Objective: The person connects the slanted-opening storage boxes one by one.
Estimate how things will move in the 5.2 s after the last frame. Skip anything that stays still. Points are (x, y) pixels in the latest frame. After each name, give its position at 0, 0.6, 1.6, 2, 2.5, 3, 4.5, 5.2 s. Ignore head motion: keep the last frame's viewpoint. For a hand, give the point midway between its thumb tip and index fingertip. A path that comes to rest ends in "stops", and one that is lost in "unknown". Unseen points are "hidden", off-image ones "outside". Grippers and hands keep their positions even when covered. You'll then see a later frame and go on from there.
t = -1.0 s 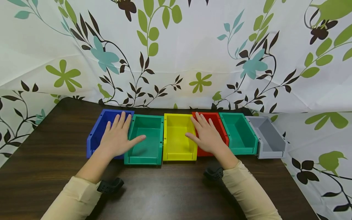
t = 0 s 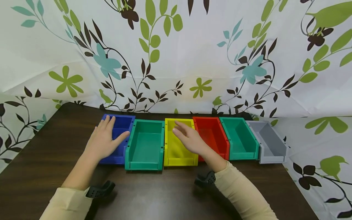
blue storage bin: (115, 138) (115, 138) (115, 138) (115, 138) (102, 140) (101, 140) (104, 140) (105, 139)
green storage bin: (146, 144) (146, 144) (141, 143) (142, 139) (144, 134) (143, 134) stops
left hand: (116, 125) (95, 128) (87, 129) (86, 130) (85, 131) (85, 131) (88, 131) (89, 130)
right hand: (172, 126) (164, 127) (154, 134) (157, 128) (159, 124) (158, 125) (122, 125) (122, 126)

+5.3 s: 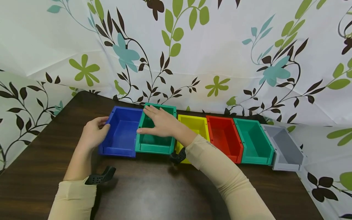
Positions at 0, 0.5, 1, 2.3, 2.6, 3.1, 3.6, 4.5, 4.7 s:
left hand: (104, 121) (104, 120) (104, 120) (136, 124) stops

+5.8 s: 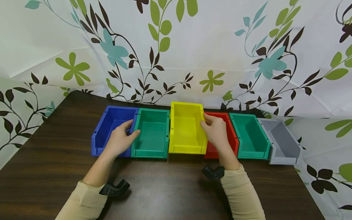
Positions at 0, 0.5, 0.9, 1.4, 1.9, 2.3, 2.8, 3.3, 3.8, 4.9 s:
right hand: (202, 117) (198, 115) (177, 120) (165, 119) (165, 118) unknown

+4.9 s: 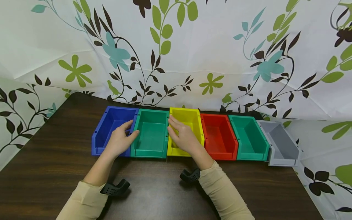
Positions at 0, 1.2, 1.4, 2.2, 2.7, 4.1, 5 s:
blue storage bin: (114, 131) (114, 131) (114, 131) (108, 132) (95, 128) (90, 128) (89, 128)
green storage bin: (151, 133) (151, 133) (151, 134) (145, 135) (132, 132) (125, 132) (125, 132)
yellow storage bin: (185, 132) (185, 134) (185, 136) (179, 137) (166, 135) (161, 135) (161, 134)
red storage bin: (219, 137) (219, 137) (219, 137) (219, 137) (218, 137) (199, 131) (198, 131)
left hand: (132, 126) (132, 126) (131, 126) (124, 125) (110, 122) (140, 128) (140, 128)
right hand: (166, 124) (165, 126) (165, 128) (196, 121) (227, 122) (212, 122) (211, 122)

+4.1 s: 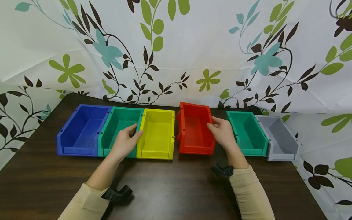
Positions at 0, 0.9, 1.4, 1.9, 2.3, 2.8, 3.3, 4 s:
right hand: (209, 120) (208, 119) (207, 117) (204, 116) (202, 117) (182, 120) (174, 122) (172, 128)

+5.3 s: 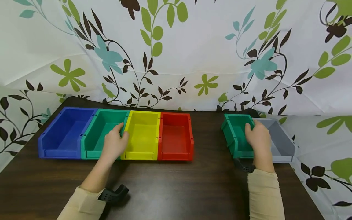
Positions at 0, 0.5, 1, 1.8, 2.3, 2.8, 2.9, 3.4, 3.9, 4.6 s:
blue storage bin: (67, 133) (49, 136) (46, 136) stops
green storage bin: (105, 134) (89, 136) (85, 136) stops
yellow storage bin: (141, 135) (128, 136) (125, 136) stops
red storage bin: (176, 136) (163, 136) (160, 136) stops
green storage bin: (240, 136) (240, 135) (228, 130) (204, 130) (199, 128) (196, 129) stops
left hand: (119, 127) (105, 128) (117, 125) (140, 132) stops
right hand: (253, 122) (251, 126) (242, 125) (219, 125) (213, 123) (210, 123) (210, 123) (209, 122) (196, 121) (177, 122)

